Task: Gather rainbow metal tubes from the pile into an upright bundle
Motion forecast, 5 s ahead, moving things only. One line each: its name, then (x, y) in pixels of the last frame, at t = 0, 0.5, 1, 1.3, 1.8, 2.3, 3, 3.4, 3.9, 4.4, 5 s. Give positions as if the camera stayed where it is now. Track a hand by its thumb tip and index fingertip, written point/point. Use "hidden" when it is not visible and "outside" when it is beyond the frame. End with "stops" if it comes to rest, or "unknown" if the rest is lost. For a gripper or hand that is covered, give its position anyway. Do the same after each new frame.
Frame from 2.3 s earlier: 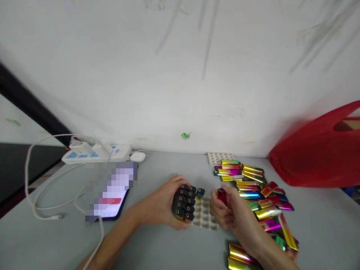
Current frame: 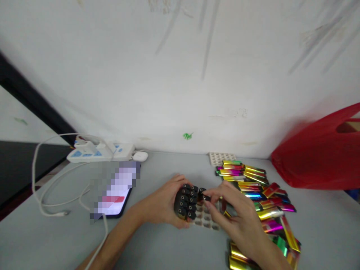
blue-gold metal tube: hidden hidden (222, 197) (224, 199) (225, 185) (225, 189) (231, 190) (232, 190) (227, 192) stops
right hand: (208, 203)/(203, 198) (209, 204)/(203, 199) (218, 190)/(218, 196) (226, 192)/(228, 192) (220, 189)/(228, 193) (226, 181)/(220, 178) (230, 177)/(231, 199) (230, 179)/(233, 200) (225, 180)/(229, 204) (223, 182)/(227, 205) (222, 184)/(227, 205)

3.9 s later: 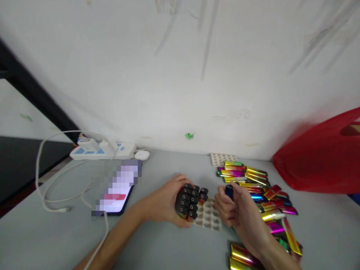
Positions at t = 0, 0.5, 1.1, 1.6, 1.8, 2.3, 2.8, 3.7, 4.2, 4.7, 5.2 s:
blue-gold metal tube: (229, 193) (228, 194) (228, 194) (225, 195) (224, 194) (225, 195) (217, 199) (207, 200) (205, 201) (203, 202) hidden
right hand: (227, 181)/(231, 205) (225, 182)/(228, 206) (223, 184)/(228, 206) (224, 182)/(223, 205) (224, 180)/(220, 202) (227, 180)/(216, 195) (214, 190)/(210, 197) (205, 201)/(203, 200) (205, 205)/(204, 201) (205, 205)/(204, 204) (222, 185)/(220, 183)

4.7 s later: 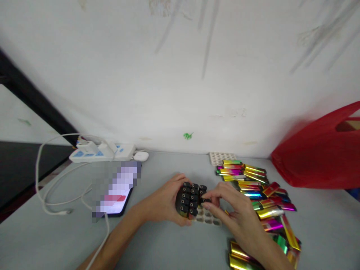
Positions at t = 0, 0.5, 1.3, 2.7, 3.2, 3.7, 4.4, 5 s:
blue-gold metal tube: hidden (233, 222) (233, 208) (226, 173) (232, 196) (223, 196) stops
left hand: (191, 229)/(193, 200) (191, 228)/(192, 198) (185, 226)/(193, 194) (186, 227)/(190, 198) (186, 227)/(190, 197) (189, 225)/(194, 191) stops
right hand: (204, 203)/(203, 202) (220, 184)/(218, 182) (223, 206)/(228, 208) (230, 173)/(225, 174) (222, 180)/(222, 185) (218, 183)/(211, 188) (220, 182)/(226, 209) (221, 181)/(223, 206)

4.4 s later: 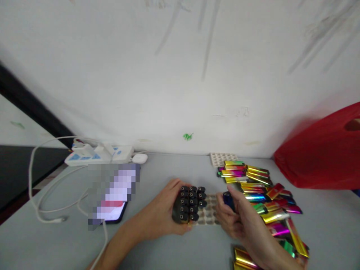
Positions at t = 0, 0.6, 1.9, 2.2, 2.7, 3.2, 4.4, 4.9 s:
blue-gold metal tube: (228, 201) (228, 199) (218, 204) (221, 212) (208, 219) (202, 209) hidden hidden
right hand: (223, 186)/(229, 214) (224, 185)/(226, 211) (217, 192)/(216, 204) (216, 211)/(215, 213) (206, 223)/(201, 219) (205, 215)/(201, 202) (236, 238)/(238, 216) unknown

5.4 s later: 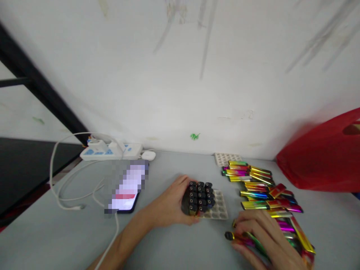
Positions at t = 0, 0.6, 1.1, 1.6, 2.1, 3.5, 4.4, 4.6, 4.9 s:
magenta-gold metal tube: (242, 198) (237, 180) (229, 183) (236, 185) (235, 187) (232, 188) (213, 214) (210, 204) hidden

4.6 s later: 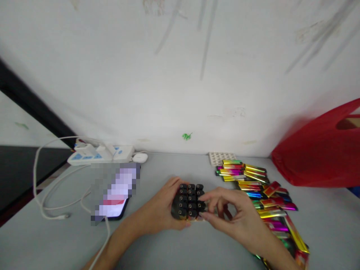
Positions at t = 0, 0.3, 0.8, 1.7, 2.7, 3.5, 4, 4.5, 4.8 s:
silver-gold metal tube: hidden hidden (233, 178) (220, 180) (226, 187) (228, 190) (224, 194) stops
right hand: (202, 215)/(199, 204) (223, 180)/(219, 178) (235, 184)/(228, 177) (225, 174)/(234, 182) (223, 176)/(223, 199) (225, 176)/(230, 205) (220, 181)/(225, 208) stops

